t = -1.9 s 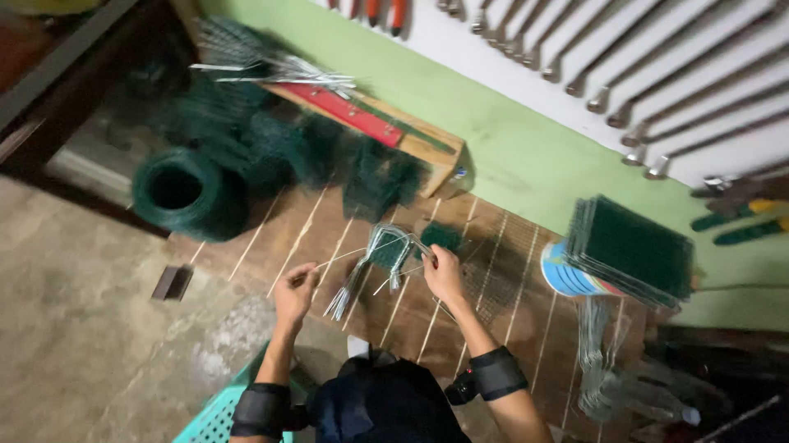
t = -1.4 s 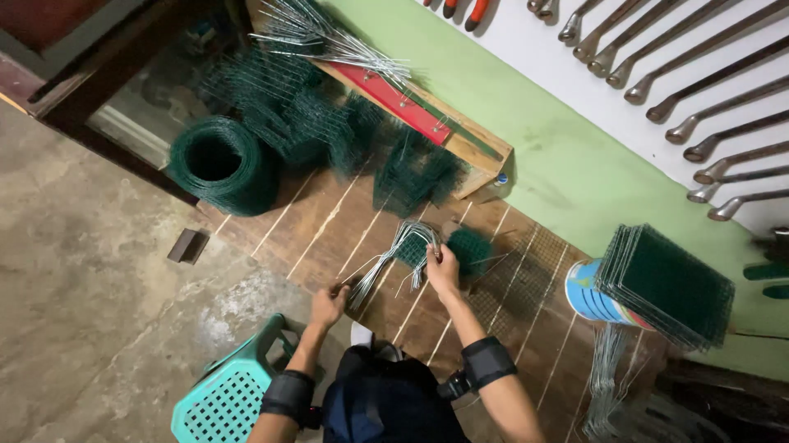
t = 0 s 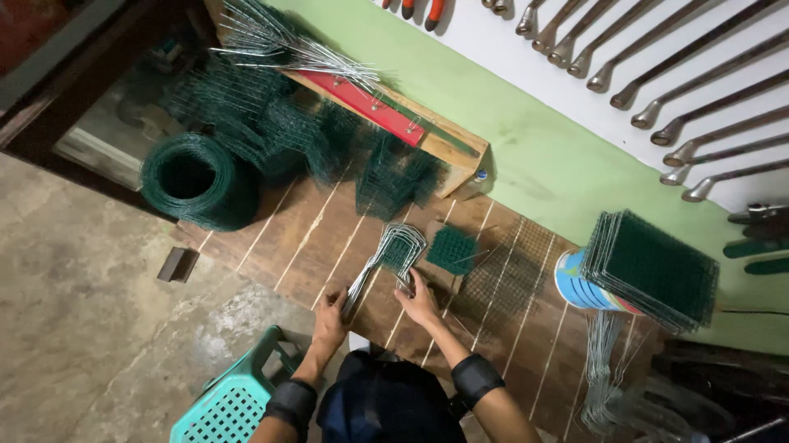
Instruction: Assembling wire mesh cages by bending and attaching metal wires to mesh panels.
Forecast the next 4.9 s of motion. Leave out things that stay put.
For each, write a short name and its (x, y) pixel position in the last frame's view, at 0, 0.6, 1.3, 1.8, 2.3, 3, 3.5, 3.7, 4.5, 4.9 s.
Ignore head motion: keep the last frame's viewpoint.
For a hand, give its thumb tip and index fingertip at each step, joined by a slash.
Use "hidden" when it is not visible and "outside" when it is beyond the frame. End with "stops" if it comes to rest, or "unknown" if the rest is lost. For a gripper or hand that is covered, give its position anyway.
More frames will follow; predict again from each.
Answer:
bent silver wire frame: hidden hidden hidden hidden hidden hidden hidden (461, 279) (486, 271) (508, 260)
red-handled pliers: (407, 287) (405, 291) (410, 290) (462, 311) (492, 318) (512, 284) (497, 270) (495, 272) (516, 284) (529, 292)
left hand: (349, 317)/(346, 288) (343, 310)/(346, 290) (354, 317)/(347, 288) (348, 312)/(343, 288) (374, 312)/(371, 284) (452, 281)/(452, 268) (449, 278)/(447, 268) (452, 271)/(446, 254) (475, 263)/(479, 243) (493, 265)/(503, 253)
right hand: (395, 291)/(411, 266) (398, 294)/(407, 297) (405, 292)/(412, 295) (460, 315)/(466, 318) (484, 317)/(498, 311) (497, 281)/(495, 280) (491, 266)/(491, 271) (491, 264)/(488, 268) (509, 273)/(503, 279) (522, 283)/(514, 283)

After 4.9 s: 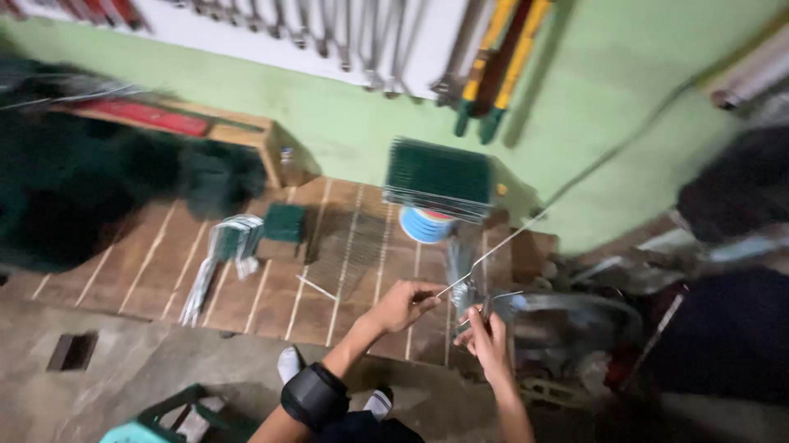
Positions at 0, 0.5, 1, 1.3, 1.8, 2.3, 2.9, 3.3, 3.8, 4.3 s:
bent silver wire frame: (454, 293) (428, 269) (369, 259) (362, 270) (347, 281) (344, 283) (348, 288) stops
red-handled pliers: (483, 320) (459, 296) (450, 277) stops
small green mesh square: (284, 221) (284, 221) (284, 221) (284, 221) (284, 221) (284, 221) (284, 221) (284, 221) (284, 221) (426, 267)
left hand: (437, 302)/(445, 288) (414, 282)/(419, 269) (362, 276)/(361, 259) (353, 285)/(352, 269) (344, 300)/(342, 283) (343, 303)/(340, 286) (346, 310)/(345, 293) (342, 315)/(341, 299) stops
right hand: (474, 312)/(468, 314) (448, 294)/(444, 282) (431, 292)/(451, 249) (435, 287)/(454, 246) (429, 288)/(441, 247) (437, 281)/(453, 241) (442, 279)/(452, 241) (435, 285)/(441, 246) stops

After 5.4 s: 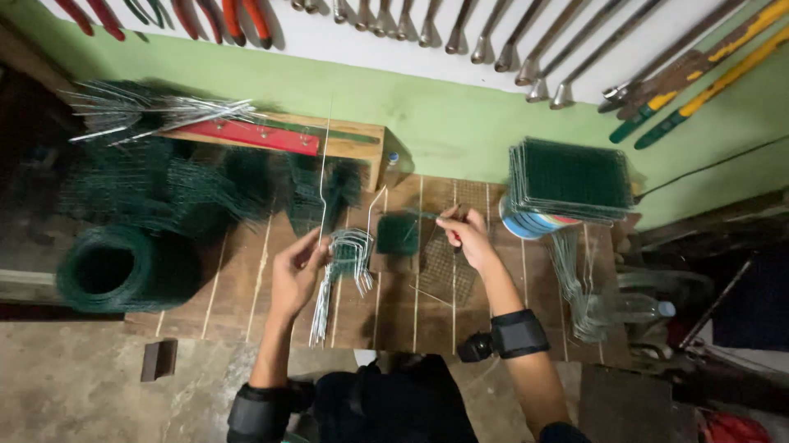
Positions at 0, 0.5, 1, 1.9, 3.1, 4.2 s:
bent silver wire frame: (328, 244) (396, 240) (422, 245) (451, 254) (444, 257) (441, 257)
red-handled pliers: (454, 225) (541, 239) (541, 241) (501, 247) (486, 260) (479, 260)
small green mesh square: (423, 226) (532, 227) (547, 230) (491, 240) (478, 259) (462, 251)
left hand: (325, 246)/(321, 229) (391, 234)/(383, 209) (417, 238)/(413, 213) (443, 258)/(447, 238) (432, 258)/(438, 239) (442, 260)/(430, 221)
right hand: (440, 221)/(447, 218) (539, 232)/(532, 230) (528, 243)/(546, 230) (490, 237)/(495, 230) (478, 242)/(477, 241) (474, 239)/(463, 241)

